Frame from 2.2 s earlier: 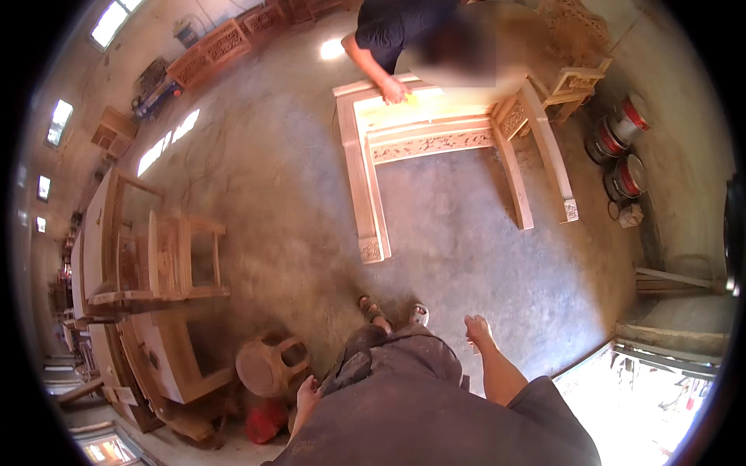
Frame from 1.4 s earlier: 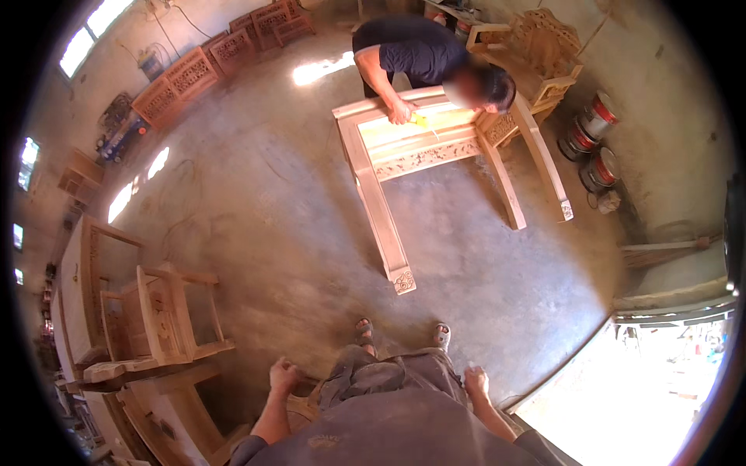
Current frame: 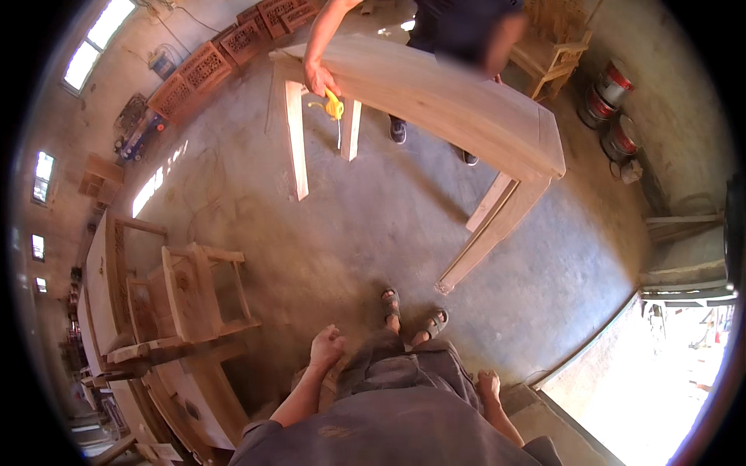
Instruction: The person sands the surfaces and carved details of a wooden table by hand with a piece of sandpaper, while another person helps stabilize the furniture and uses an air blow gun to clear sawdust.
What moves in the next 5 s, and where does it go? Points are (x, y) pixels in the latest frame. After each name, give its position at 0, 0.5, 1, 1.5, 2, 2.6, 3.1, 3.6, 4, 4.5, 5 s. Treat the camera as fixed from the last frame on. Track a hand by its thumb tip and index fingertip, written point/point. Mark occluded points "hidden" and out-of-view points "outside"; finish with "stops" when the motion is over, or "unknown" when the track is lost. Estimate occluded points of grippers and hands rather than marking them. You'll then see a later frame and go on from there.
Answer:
piece of sandpaper: hidden hidden hidden hidden hidden hidden hidden hidden (508, 282) (441, 200) (438, 203)
left hand: (341, 337)/(337, 330) (345, 335)/(341, 326) (327, 326)/(323, 317) (326, 324)/(326, 325) (368, 345)/(362, 342) (380, 345)/(369, 337) (378, 345)/(363, 337) (377, 360)/(361, 351) (334, 314)/(330, 316) (262, 269)/(245, 279) (250, 253)/(252, 267)
right hand: (479, 378)/(480, 377) (486, 368)/(489, 369) (470, 375)/(471, 375) (490, 342)/(493, 344) (519, 312)/(517, 319) (516, 310)/(517, 318) (515, 313)/(516, 321) (511, 317)/(512, 319) (503, 285)/(503, 285) (430, 203)/(435, 205) (421, 208)/(429, 206)

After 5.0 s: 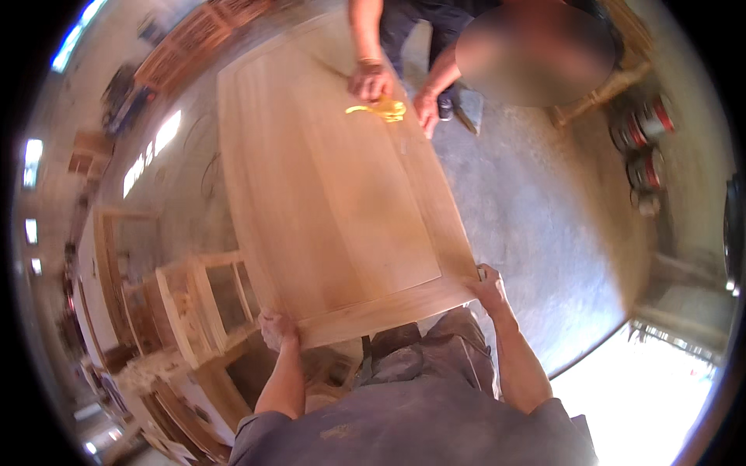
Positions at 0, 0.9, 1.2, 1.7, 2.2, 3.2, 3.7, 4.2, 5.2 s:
piece of sandpaper: (481, 274) (457, 279) (442, 268) (441, 267) (440, 247) (374, 281) (319, 296) (357, 300) (359, 325)
left hand: (265, 309)/(266, 316) (390, 203)/(357, 196) (392, 206)/(363, 195) (390, 210)/(361, 200) (265, 301)/(252, 301) (222, 314)/(224, 313) (281, 294)/(246, 271) (294, 294)/(254, 260) (290, 286)/(250, 252)
right hand: (464, 280)/(470, 271) (455, 282)/(447, 278) (441, 271)/(435, 254) (440, 269)/(434, 259) (436, 244)/(433, 248) (364, 279)/(373, 279) (312, 302)/(322, 289) (350, 295)/(344, 281) (362, 318)/(356, 316)

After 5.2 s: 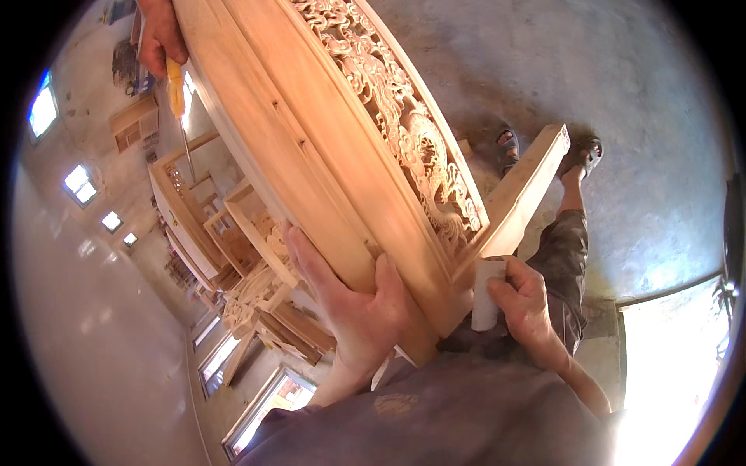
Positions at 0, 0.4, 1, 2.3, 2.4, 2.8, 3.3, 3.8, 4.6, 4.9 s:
piece of sandpaper: (486, 291) (481, 279) (452, 256) (365, 98) (357, 86) (332, 54) (335, 83) (340, 119) (311, 69) (294, 17)
left hand: (376, 262)/(294, 227) (380, 256)/(294, 222) (377, 255)/(292, 221) (383, 263)/(300, 227) (378, 263)/(297, 225) (372, 266)/(298, 227) (371, 269)/(301, 231) (333, 221)/(263, 192) (322, 200)/(241, 169) (323, 185)/(243, 155)
right hand: (492, 282)/(483, 273) (474, 261)/(474, 256) (445, 256)/(456, 257) (369, 104)/(384, 108) (358, 90)/(374, 97) (342, 84)/(362, 92) (366, 130)/(379, 127) (320, 102)/(330, 94) (300, 57)/(307, 51) outside

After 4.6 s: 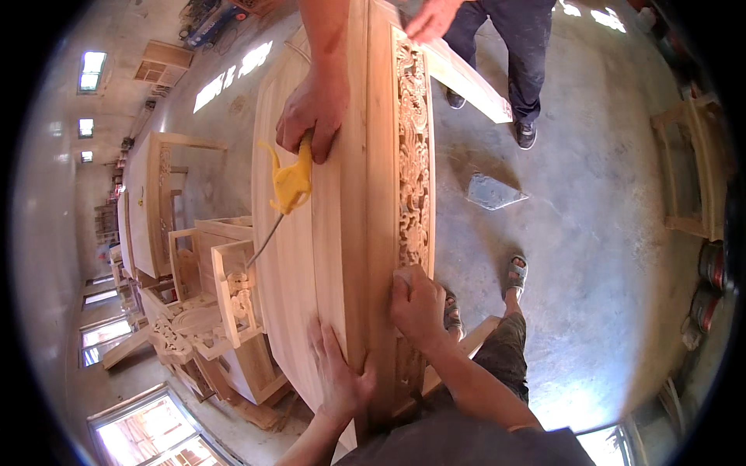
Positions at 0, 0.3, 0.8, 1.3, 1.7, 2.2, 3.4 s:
piece of sandpaper: (400, 277) (410, 222) (424, 136) (433, 72) (435, 66) (421, 151) (439, 133)
left hand: (363, 359)/(323, 321) (368, 352)/(332, 315) (378, 357)/(342, 321) (391, 357)/(351, 321) (389, 356)/(351, 320) (379, 361)/(337, 327) (394, 364)/(358, 325)
right hand: (399, 266)/(401, 254) (401, 145)/(407, 154) (412, 110)/(418, 116) (422, 47)/(428, 51) (427, 41)/(429, 41) (412, 99)/(417, 105) (431, 114)/(440, 122)

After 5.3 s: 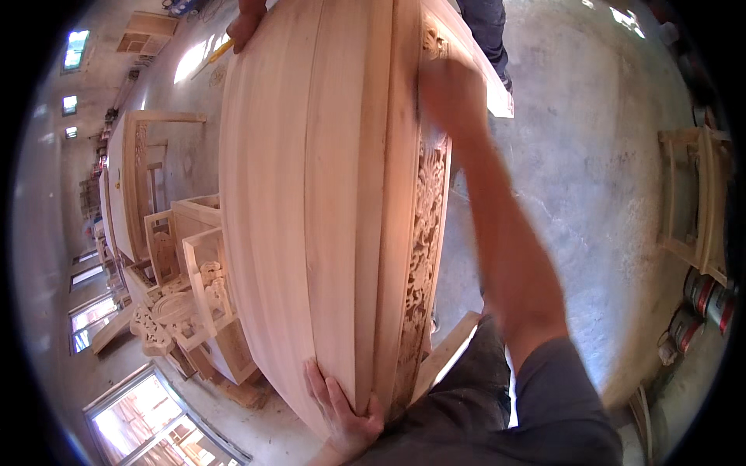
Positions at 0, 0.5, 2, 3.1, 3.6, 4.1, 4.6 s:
piece of sandpaper: (429, 130) (420, 213) (402, 326) (434, 29) (440, 87) (433, 245) (409, 330)
left hand: (367, 400)/(325, 377) (363, 395)/(328, 372) (359, 396)/(322, 373) (375, 395)/(333, 373) (374, 398)/(336, 376) (371, 391)/(339, 368) (365, 380)/(324, 358)
right hand: (409, 89)/(419, 97) (410, 191)/(417, 188) (398, 317)/(399, 306) (424, 9)/(425, 9) (421, 56)/(428, 58) (426, 231)/(430, 227) (406, 316)/(407, 308)

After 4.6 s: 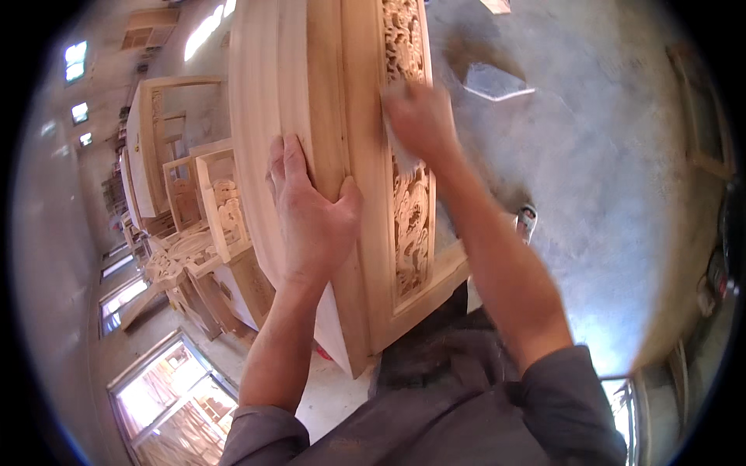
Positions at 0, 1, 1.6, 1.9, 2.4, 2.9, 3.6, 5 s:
piece of sandpaper: (400, 142) (430, 175) (393, 203) (409, 201) (408, 195) (418, 247) (418, 287) (420, 196)
left hand: (339, 183)/(286, 140) (383, 189)/(396, 175) (376, 200)/(379, 153) (397, 201)/(377, 155) (370, 194)/(386, 191) (350, 178)/(315, 121) (349, 175)/(314, 118) (349, 174)/(302, 114)
right hand: (390, 114)/(394, 117) (440, 166)/(441, 156) (389, 202)/(391, 195) (421, 195)/(422, 198) (403, 200)/(405, 186) (411, 248)/(412, 247) (410, 288)/(412, 288) (411, 219)/(417, 223)

